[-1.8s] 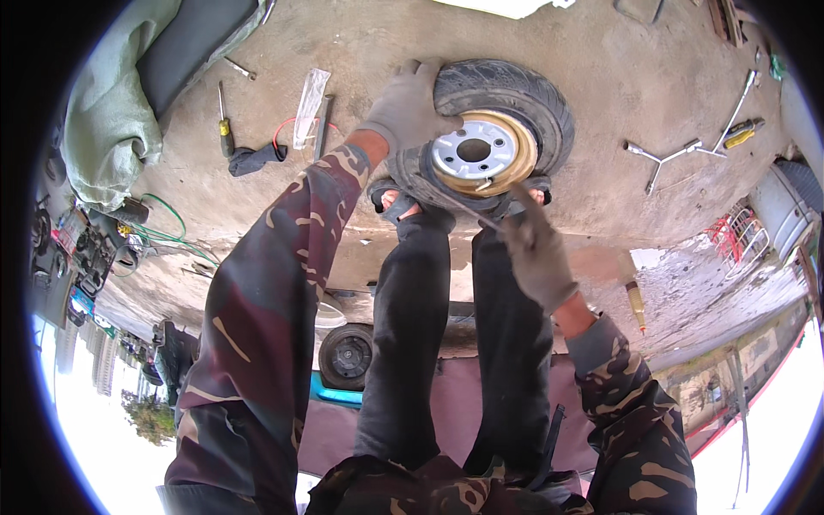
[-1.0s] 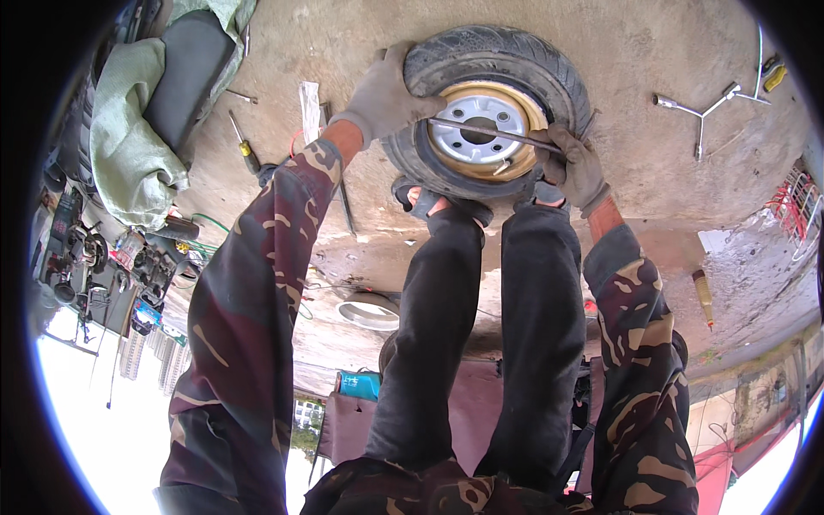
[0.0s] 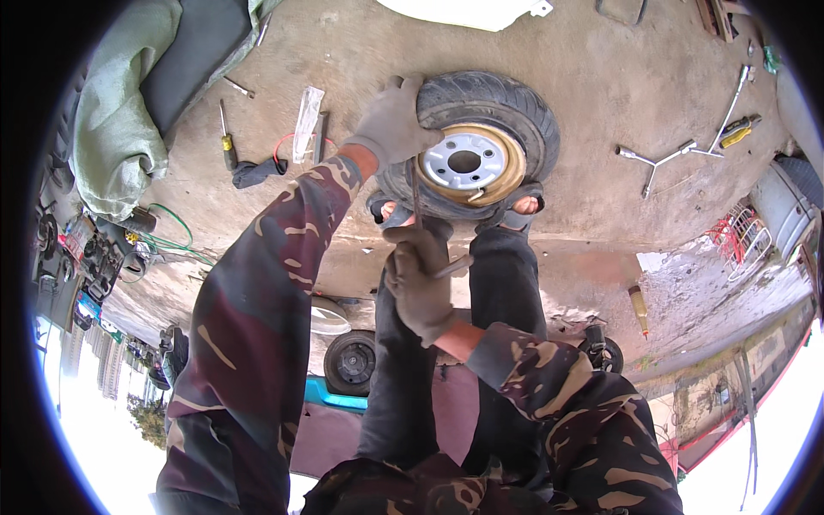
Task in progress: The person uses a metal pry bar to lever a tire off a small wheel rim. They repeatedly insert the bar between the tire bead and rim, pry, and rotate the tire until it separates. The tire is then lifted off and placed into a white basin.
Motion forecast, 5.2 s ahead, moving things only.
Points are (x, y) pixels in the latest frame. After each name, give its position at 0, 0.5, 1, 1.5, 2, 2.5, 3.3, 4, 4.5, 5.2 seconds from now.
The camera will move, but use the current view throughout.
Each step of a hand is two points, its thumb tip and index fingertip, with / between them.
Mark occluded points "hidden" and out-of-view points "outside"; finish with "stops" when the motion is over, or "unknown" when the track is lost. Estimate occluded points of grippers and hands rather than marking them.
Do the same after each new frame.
metal pry bar with T-handle: (417, 210) (364, 208) (357, 198) (357, 202) (357, 207) (357, 211) (395, 223) (472, 168) stops
left hand: (438, 132)/(418, 79) (438, 132)/(412, 75) (453, 110)/(428, 68) (479, 119)/(455, 65) (486, 110)/(460, 64) (422, 131)/(382, 86) (421, 129)/(386, 95) stops
right hand: (398, 247)/(386, 239) (318, 248)/(320, 229) (297, 237)/(309, 223) (300, 243)/(301, 220) (302, 253)/(300, 225) (310, 254)/(319, 235) (372, 274)/(373, 260) (530, 185)/(518, 177) (528, 139)/(518, 150) (530, 151)/(518, 160)

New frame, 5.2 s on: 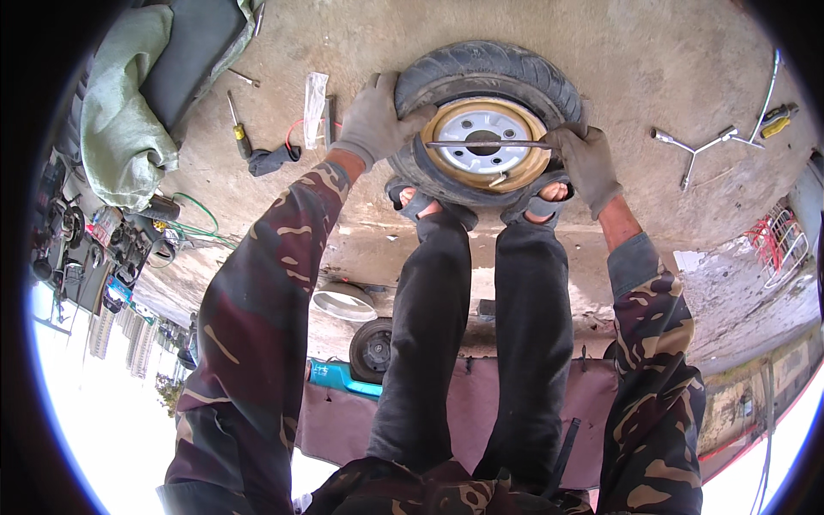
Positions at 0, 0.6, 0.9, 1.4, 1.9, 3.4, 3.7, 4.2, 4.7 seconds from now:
metal pry bar with T-handle: (492, 144) (486, 141) (483, 154) (481, 166) (435, 217) (382, 196) (388, 185) (394, 192) (410, 208)
left hand: (431, 112)/(396, 74) (429, 111)/(396, 75) (431, 112)/(397, 76) (433, 110)/(399, 71) (436, 115)/(399, 82) (423, 118)/(389, 102) (422, 116)/(386, 100) (423, 121)/(388, 102) (414, 128)/(386, 113)
right hand: (555, 132)/(542, 142) (531, 127)/(529, 141) (519, 164)/(517, 154) (518, 171)/(512, 168) (418, 264)/(408, 255) (323, 244)/(330, 230) (322, 248)/(330, 237) (357, 245)/(364, 235) (384, 265)/(397, 258)

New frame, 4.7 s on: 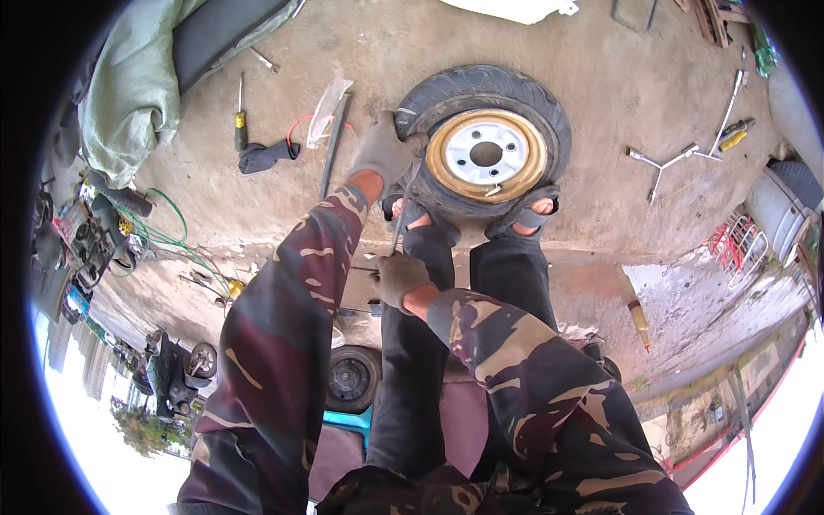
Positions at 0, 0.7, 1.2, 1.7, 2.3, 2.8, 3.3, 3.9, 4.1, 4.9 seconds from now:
metal pry bar with T-handle: (400, 219) (500, 181) (494, 168) (473, 150) (478, 171) (441, 231) (401, 229) (406, 226) (411, 220) (411, 211)
left hand: (420, 137)/(391, 121) (422, 137)/(395, 117) (419, 139)/(393, 119) (418, 140)/(392, 118) (423, 142)/(394, 123) (421, 147)/(392, 125) (422, 143)/(388, 122) (412, 197)/(395, 181) (414, 247)/(402, 241) (402, 238)/(396, 232)
right hand: (372, 276)/(384, 269) (539, 176)/(531, 182) (528, 142)/(522, 155) (485, 124)/(494, 133) (498, 155)/(501, 168) (428, 274)/(423, 264) (360, 280)/(367, 262) (362, 284)/(379, 263) (367, 290)/(375, 273) (501, 114)/(509, 63)

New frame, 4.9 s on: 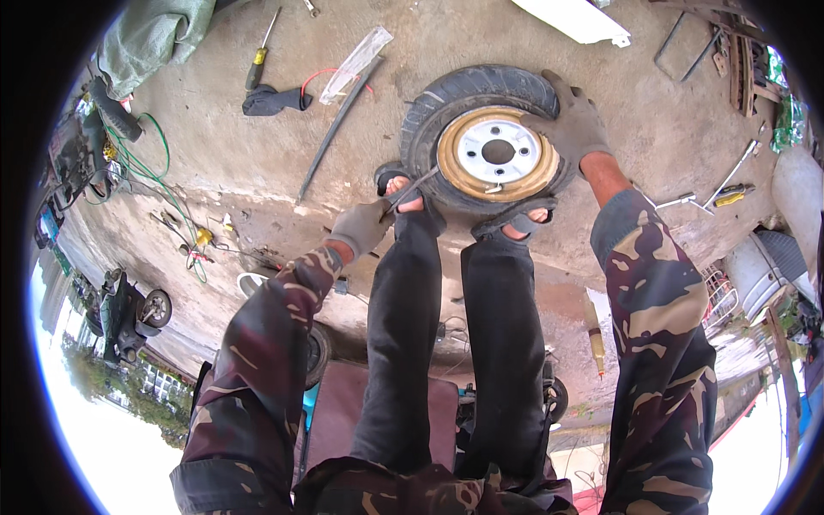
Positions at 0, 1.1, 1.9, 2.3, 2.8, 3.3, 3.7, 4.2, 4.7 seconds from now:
metal pry bar with T-handle: (406, 192) (383, 192) (381, 207) (393, 190) (389, 220) (371, 182) (282, 247) (392, 249) (423, 228)
left hand: (391, 216)/(385, 210) (346, 220)/(346, 215) (354, 235)/(350, 231) (364, 206)/(361, 200) (368, 248)/(365, 238) (330, 198)/(337, 194) (280, 289)/(279, 282) (349, 270)/(401, 239) (452, 266)/(434, 239)
right hand: (523, 118)/(544, 73) (517, 116)/(544, 77) (518, 125)/(542, 83) (522, 126)/(549, 80) (527, 125)/(551, 78) (521, 122)/(548, 76) (523, 122)/(550, 75) (525, 121)/(560, 77) (414, 245)/(425, 227)

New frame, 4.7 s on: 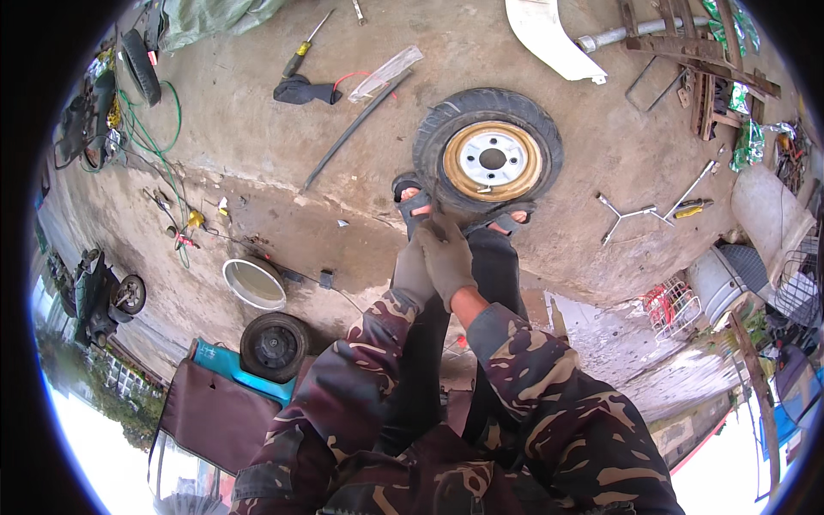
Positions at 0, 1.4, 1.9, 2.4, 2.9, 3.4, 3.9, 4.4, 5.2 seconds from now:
small wheel with black tire and gold rim: (489, 153) (489, 153) (489, 153) (489, 153) (486, 154) (482, 165) (416, 277) (262, 330) (284, 310)
metal pry bar with T-handle: (430, 212) (414, 229) (342, 224) (406, 166) (340, 136) (359, 141) (359, 141) hidden hidden
left hand: (449, 249)/(434, 227) (409, 252)/(405, 225) (337, 241)/(338, 230) (415, 198)/(416, 191) (373, 162)/(350, 157) (445, 146)/(409, 131) (338, 241)/(354, 213) (213, 329)/(227, 292) (291, 316)/(304, 298)
right hand: (422, 226)/(429, 215) (434, 259)/(432, 243) (489, 266)/(479, 259) (557, 214)/(552, 213) (530, 152)/(570, 126) (529, 163)/(574, 145) (513, 216)/(566, 163) (410, 175)/(406, 172) (365, 169)/(419, 128)

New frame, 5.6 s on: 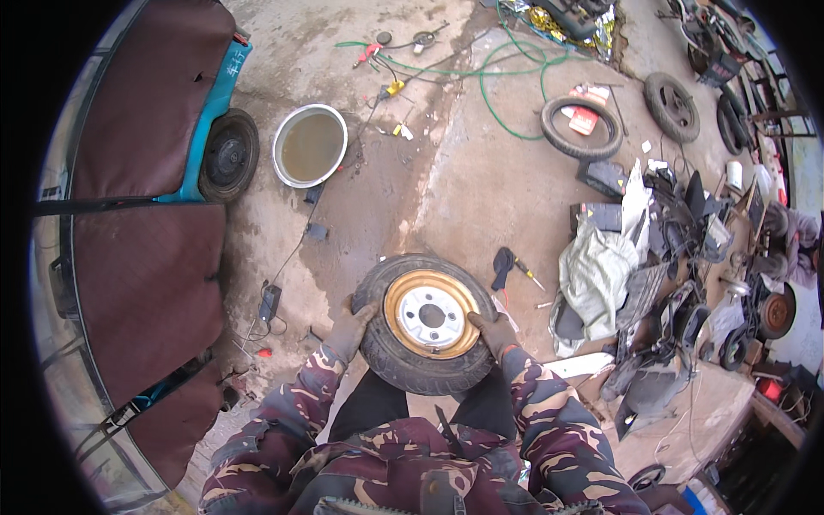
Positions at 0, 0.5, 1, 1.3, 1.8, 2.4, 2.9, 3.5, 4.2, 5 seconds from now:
small wheel with black tire and gold rim: (427, 322) (422, 185) (457, 87) (441, 94) (438, 99) (440, 102) (433, 110) (443, 87) (423, 59) (414, 67)
crumpled white scrap: hidden hidden hidden hidden hidden hidden hidden hidden (451, 76) (457, 115)
left hand: (373, 302)/(356, 295) (357, 219)/(344, 226) (409, 133)/(403, 146) (412, 133)/(413, 145) (417, 130)/(408, 140) (410, 114)/(395, 125) (399, 93)/(389, 92) (466, 137)/(462, 110) (405, 47)/(405, 44) (397, 56)/(388, 57)
right hand: (470, 314)/(495, 312) (460, 189)/(493, 184) (488, 89)/(513, 83) (466, 87)/(487, 78) (463, 94)/(473, 81) (457, 75)/(459, 68) (472, 80)/(477, 75) (481, 74)/(483, 68) (482, 64)/(485, 58) (449, 107)/(451, 107)

